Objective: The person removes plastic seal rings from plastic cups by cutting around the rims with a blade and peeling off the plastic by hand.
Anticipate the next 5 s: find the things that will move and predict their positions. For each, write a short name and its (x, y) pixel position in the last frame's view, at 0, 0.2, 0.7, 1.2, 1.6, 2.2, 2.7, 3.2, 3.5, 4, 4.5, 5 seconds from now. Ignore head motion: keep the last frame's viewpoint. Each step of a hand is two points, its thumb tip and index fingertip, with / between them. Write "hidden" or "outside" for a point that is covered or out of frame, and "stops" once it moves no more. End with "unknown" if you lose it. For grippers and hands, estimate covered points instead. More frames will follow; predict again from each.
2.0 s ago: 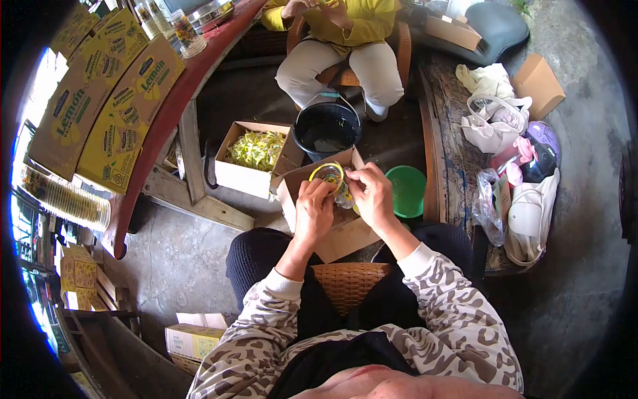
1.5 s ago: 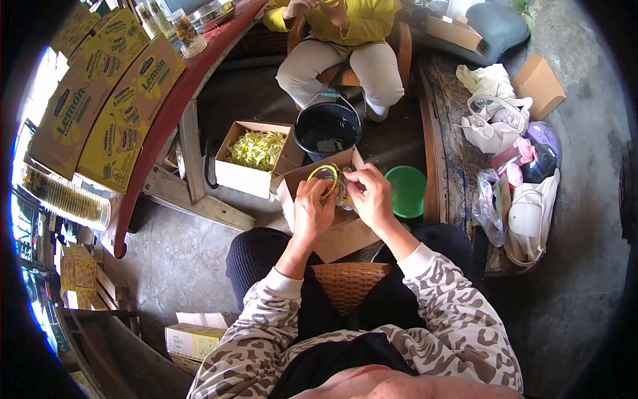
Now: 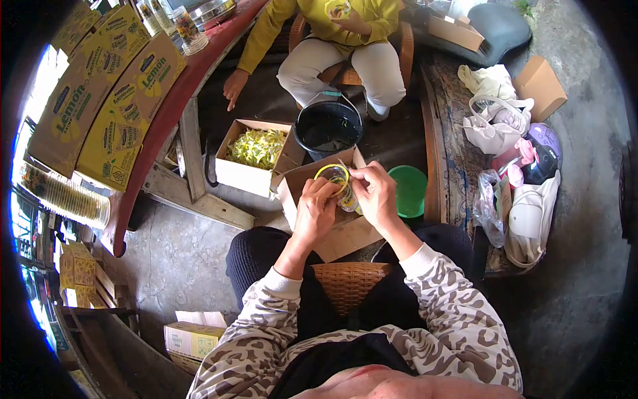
left hand: (333, 199)/(338, 190) (340, 199)/(339, 192) (336, 195)/(337, 190) (336, 195)/(337, 190) (336, 196)/(339, 191) (340, 197)/(339, 191) (341, 199)/(341, 192) (344, 199)/(344, 194) (343, 201)/(346, 196) (348, 200)/(345, 192) (349, 198)/(328, 163) (339, 192)/(315, 158)

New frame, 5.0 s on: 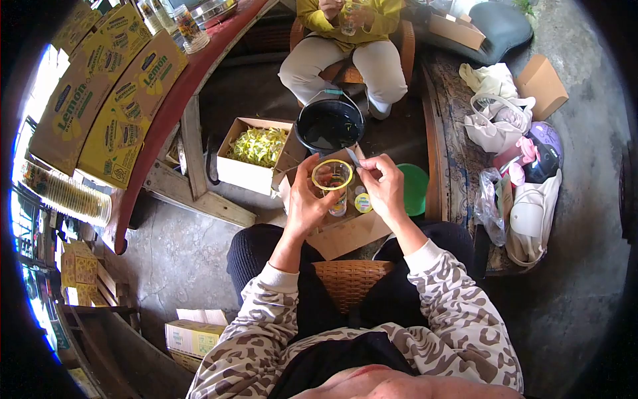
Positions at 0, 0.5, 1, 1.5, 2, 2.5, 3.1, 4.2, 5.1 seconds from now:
small metal blade: (354, 159) (345, 167) (350, 169) (351, 163) (348, 168) (348, 172) (352, 161) (346, 169) (349, 163)
left hand: (340, 189)/(316, 155) (340, 184)/(325, 168) (339, 187)/(316, 160) (340, 191)/(328, 165) (338, 194)/(327, 163) (342, 198)/(332, 172) (341, 200)/(329, 168) (343, 188)/(327, 169) (341, 191)/(324, 161)
right hand: (361, 169)/(363, 164) (357, 175)/(355, 169) (359, 178)/(355, 171) (362, 173)/(362, 167) (357, 175)/(358, 170) (357, 177)/(356, 172) (362, 171)/(363, 167) (356, 182)/(352, 172) (356, 173)/(356, 167)

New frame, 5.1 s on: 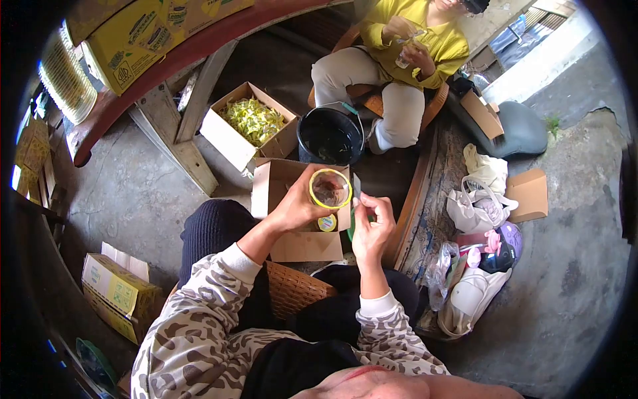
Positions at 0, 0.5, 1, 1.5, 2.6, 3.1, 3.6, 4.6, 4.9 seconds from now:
clear plastic cup with yellow rim: (329, 190) (340, 192) (370, 170) (351, 185) (342, 187) (340, 192) (338, 192) (336, 175) (326, 148)
small metal blade: (356, 190) (370, 193) (388, 190) (381, 192) (369, 191) (374, 189) (376, 189) (375, 188) (380, 191)
left hand: (339, 212)/(335, 176) (339, 216)/(349, 177) (365, 193)/(380, 156) (347, 210)/(364, 177) (348, 171)/(357, 152) (350, 172)/(356, 161) (344, 161)/(360, 174) (344, 175)/(336, 147) (332, 150)/(321, 131)
right hand: (358, 201)/(361, 197) (367, 200)/(371, 195) (384, 198)/(387, 193) (376, 199)/(381, 197) (369, 202)/(375, 197) (374, 199)/(381, 195) (375, 200)/(382, 195) (374, 200)/(380, 196) (379, 202)/(384, 198)

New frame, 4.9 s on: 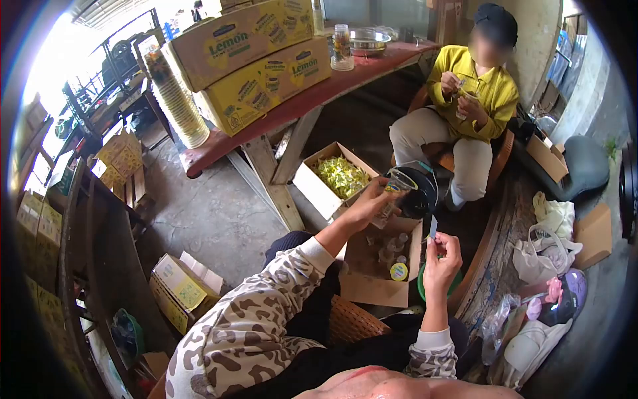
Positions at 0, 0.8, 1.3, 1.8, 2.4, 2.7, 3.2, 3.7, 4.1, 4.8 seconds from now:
clear plastic cup with yellow rim: (392, 196) (129, 67) (174, 122) (184, 124) (282, 147) (389, 184) (412, 209) (403, 219) (400, 220) (388, 201)
small metal blade: (433, 229) (431, 230) (432, 230) (432, 230) (424, 230) (427, 235) (423, 237) (415, 249) (415, 255) (403, 239)
left hand: (396, 196)/(390, 181) (126, 72)/(105, 70) (181, 120)/(157, 99) (193, 122)/(167, 101) (287, 140)/(269, 123) (395, 173)/(376, 160) (417, 201)/(399, 193) (410, 221)/(393, 205) (410, 236)/(410, 208) (403, 205)/(384, 200)
right hand: (432, 239)/(436, 236) (430, 240)/(434, 236) (431, 241)/(435, 237) (431, 241)/(435, 237) (424, 241)/(429, 237) (426, 242)/(431, 237) (428, 241)/(432, 234) (417, 241)/(417, 242) (418, 240)/(414, 243) (404, 250)/(406, 240)

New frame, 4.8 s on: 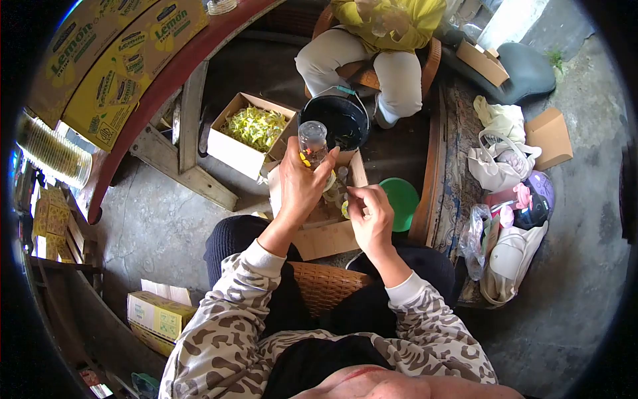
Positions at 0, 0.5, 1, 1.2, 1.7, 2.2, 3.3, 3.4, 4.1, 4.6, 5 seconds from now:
clear plastic cup with yellow rim: (315, 152) (315, 151) (316, 152) (322, 154) (325, 166) (318, 157) stops
left hand: (337, 152)/(310, 152) (334, 151)/(309, 152) (330, 152)/(309, 153) (338, 156)/(318, 154) (335, 157)/(327, 154) (332, 154)/(320, 147) (337, 163)/(326, 143) (340, 163)/(326, 139) (343, 161)/(314, 149) stops

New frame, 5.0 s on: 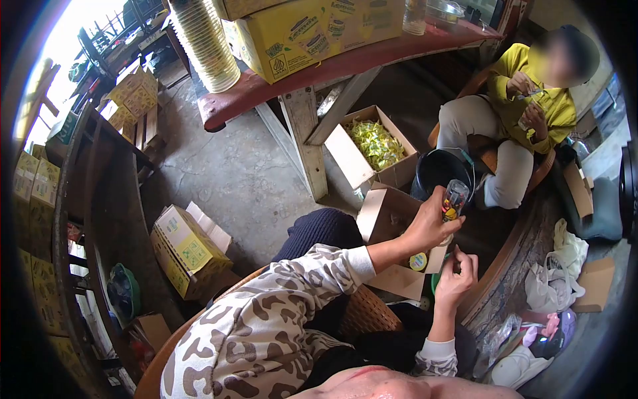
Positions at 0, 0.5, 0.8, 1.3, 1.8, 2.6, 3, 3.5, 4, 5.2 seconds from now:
clear plastic cup with yellow rim: (451, 207) (450, 210) (453, 222) (449, 200) (448, 204) (450, 221) (446, 213) (452, 202) (449, 207) (448, 206)
small metal blade: (456, 247) (454, 249) (456, 251) (456, 243) (458, 246) (457, 250) (458, 245) (466, 237) (462, 239) (456, 244)
left hand: (462, 219)/(447, 200) (460, 220)/(445, 203) (463, 233)/(449, 215) (462, 213)/(452, 193) (459, 216)/(454, 193) (458, 228)/(459, 220) (457, 220)/(455, 208) (454, 206)/(459, 189) (465, 215)/(459, 202) (459, 214)/(456, 192)

